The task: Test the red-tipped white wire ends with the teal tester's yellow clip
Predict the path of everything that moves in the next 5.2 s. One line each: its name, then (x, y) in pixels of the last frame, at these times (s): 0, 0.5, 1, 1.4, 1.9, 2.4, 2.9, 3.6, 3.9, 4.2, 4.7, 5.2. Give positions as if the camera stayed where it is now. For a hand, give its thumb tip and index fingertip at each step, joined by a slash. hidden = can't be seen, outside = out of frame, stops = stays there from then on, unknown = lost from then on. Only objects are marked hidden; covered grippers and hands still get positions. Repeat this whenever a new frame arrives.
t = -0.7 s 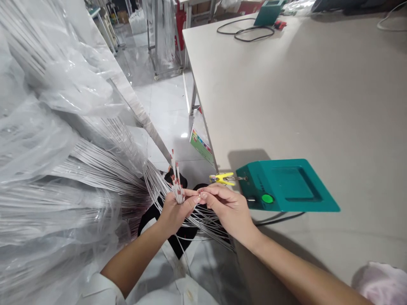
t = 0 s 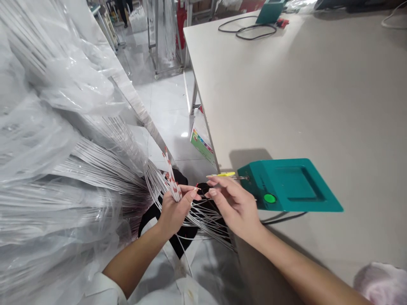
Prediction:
bunch of red-tipped white wires: (175, 188) (177, 189) (175, 189) (186, 194) (187, 200) (178, 193) (175, 202) (164, 219) (168, 223) (171, 216) (187, 187) (195, 178)
left hand: (194, 190)/(196, 191) (199, 196)/(198, 204) (198, 193)/(197, 198) (202, 201)/(204, 208) (192, 203)/(200, 199) (196, 197)/(199, 198) (191, 209)/(197, 216) (185, 224)/(190, 233) (183, 225)/(190, 233) (184, 219)/(187, 222) (204, 195)/(204, 182) (213, 183)/(212, 172)
right hand: (212, 192)/(206, 181) (204, 195)/(200, 198) (206, 195)/(202, 180) (207, 201)/(203, 199) (202, 201)/(205, 209) (203, 200)/(201, 192) (203, 210)/(192, 204) (187, 225)/(183, 213) (190, 226)/(184, 224) (194, 229)/(192, 226) (234, 186)/(228, 172) (231, 175)/(234, 183)

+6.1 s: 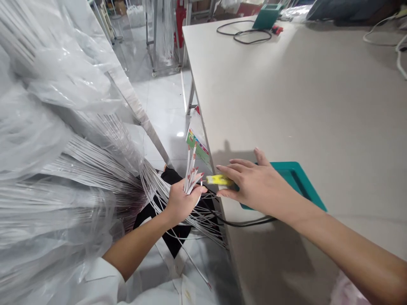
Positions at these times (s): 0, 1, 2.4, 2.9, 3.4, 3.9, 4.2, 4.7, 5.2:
bunch of red-tipped white wires: (190, 181) (184, 192) (171, 185) (180, 192) (174, 189) (173, 192) (174, 191) (176, 192) (180, 197)
left hand: (204, 188)/(206, 179) (200, 206)/(202, 208) (189, 191)/(191, 186) (193, 195)/(199, 196) (191, 196)/(193, 195) (190, 196)/(195, 200) (192, 196)/(195, 198) (194, 198)/(197, 201) (194, 206)/(195, 212)
right hand: (218, 187)/(218, 169) (210, 206)/(205, 203) (198, 196)/(198, 198) (201, 195)/(195, 192) (199, 194)/(194, 191) (200, 194)/(195, 191) (199, 197)/(194, 193) (198, 196)/(197, 199) (200, 205)/(194, 208)

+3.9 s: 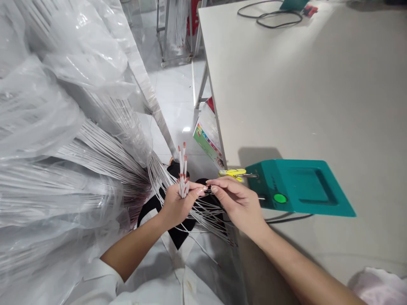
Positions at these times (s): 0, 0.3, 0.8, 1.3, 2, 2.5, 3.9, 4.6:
bunch of red-tipped white wires: (184, 184) (185, 183) (187, 185) (192, 190) (184, 182) (185, 187) (191, 180) (201, 169)
left hand: (203, 189)/(207, 194) (204, 189)/(207, 191) (206, 192)/(209, 195) (207, 200)/(207, 206) (205, 192)/(207, 197) (205, 192)/(206, 200) (210, 186)/(208, 176) (221, 177)/(218, 166)
right hand: (213, 187)/(208, 184) (212, 190)/(207, 186) (211, 189)/(210, 193) (214, 199)/(208, 202) (209, 189)/(204, 190) (213, 193)/(205, 190) (242, 184)/(236, 176) (253, 171)/(244, 180)

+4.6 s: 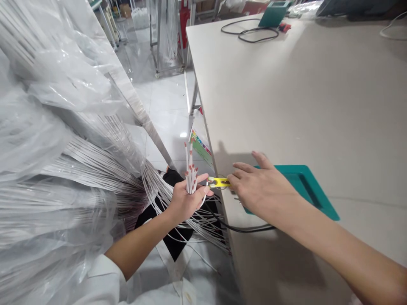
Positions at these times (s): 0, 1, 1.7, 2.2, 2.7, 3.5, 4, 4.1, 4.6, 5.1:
bunch of red-tipped white wires: (191, 179) (184, 183) (178, 193) (181, 198) (192, 200) (179, 192) (169, 187) (169, 187) (174, 189) (177, 192)
left hand: (209, 186)/(207, 175) (202, 190)/(199, 177) (197, 204)/(197, 211) (198, 212)/(201, 213) (205, 218)/(198, 224) (198, 200)/(201, 199) (189, 192)/(192, 191) (189, 193)/(193, 192) (196, 198)/(195, 198) (199, 201)/(198, 204)
right hand: (239, 179)/(232, 188) (219, 191)/(218, 170) (199, 202)/(195, 202) (230, 189)/(217, 181) (195, 206)/(193, 212) (196, 205)/(191, 209) (202, 199)/(196, 197) (202, 198)/(197, 197) (203, 200)/(197, 197) (201, 199)/(197, 200)

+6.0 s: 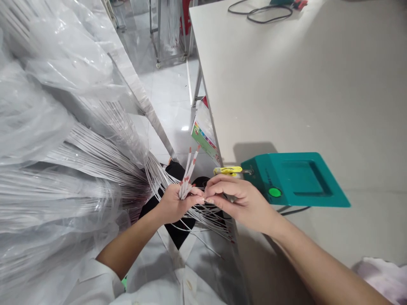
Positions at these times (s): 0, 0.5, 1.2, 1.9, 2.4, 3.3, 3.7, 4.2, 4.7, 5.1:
bunch of red-tipped white wires: (185, 186) (179, 181) (181, 184) (179, 184) (181, 187) (177, 191) (181, 197) (186, 176) (194, 168) (198, 170)
left hand: (206, 198)/(205, 203) (201, 192)/(200, 195) (202, 191)/(203, 197) (196, 186)/(200, 192) (200, 189)/(204, 193) (194, 194)/(196, 195) (200, 200)/(202, 205) (204, 185)/(204, 178) (213, 174)/(213, 162) (218, 177)/(216, 164)
right hand: (209, 195)/(204, 199) (203, 190)/(199, 190) (202, 186)/(200, 186) (208, 192)/(203, 191) (205, 185)/(204, 192) (205, 204)/(202, 210) (207, 198)/(199, 198) (224, 192)/(223, 188) (239, 173)/(231, 167) (240, 169)/(242, 181)

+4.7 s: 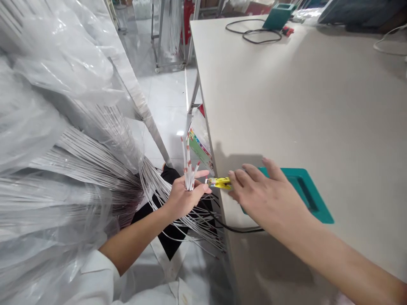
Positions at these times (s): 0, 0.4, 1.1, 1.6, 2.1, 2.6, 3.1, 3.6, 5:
bunch of red-tipped white wires: (189, 177) (194, 180) (196, 182) (183, 183) (180, 194) (179, 197) (183, 195) (137, 168) (177, 182)
left hand: (208, 185)/(208, 172) (213, 189)/(211, 175) (210, 189)/(211, 175) (202, 190)/(200, 182) (199, 203)/(202, 209) (200, 212)/(201, 207) (205, 214)/(203, 201) (158, 170)/(163, 170) (187, 192)/(187, 196)
right hand: (234, 185)/(226, 179) (234, 181)/(236, 193) (226, 187)/(221, 169) (222, 192)/(218, 176) (203, 202)/(199, 197) (234, 191)/(220, 189) (203, 207)/(198, 204) unknown

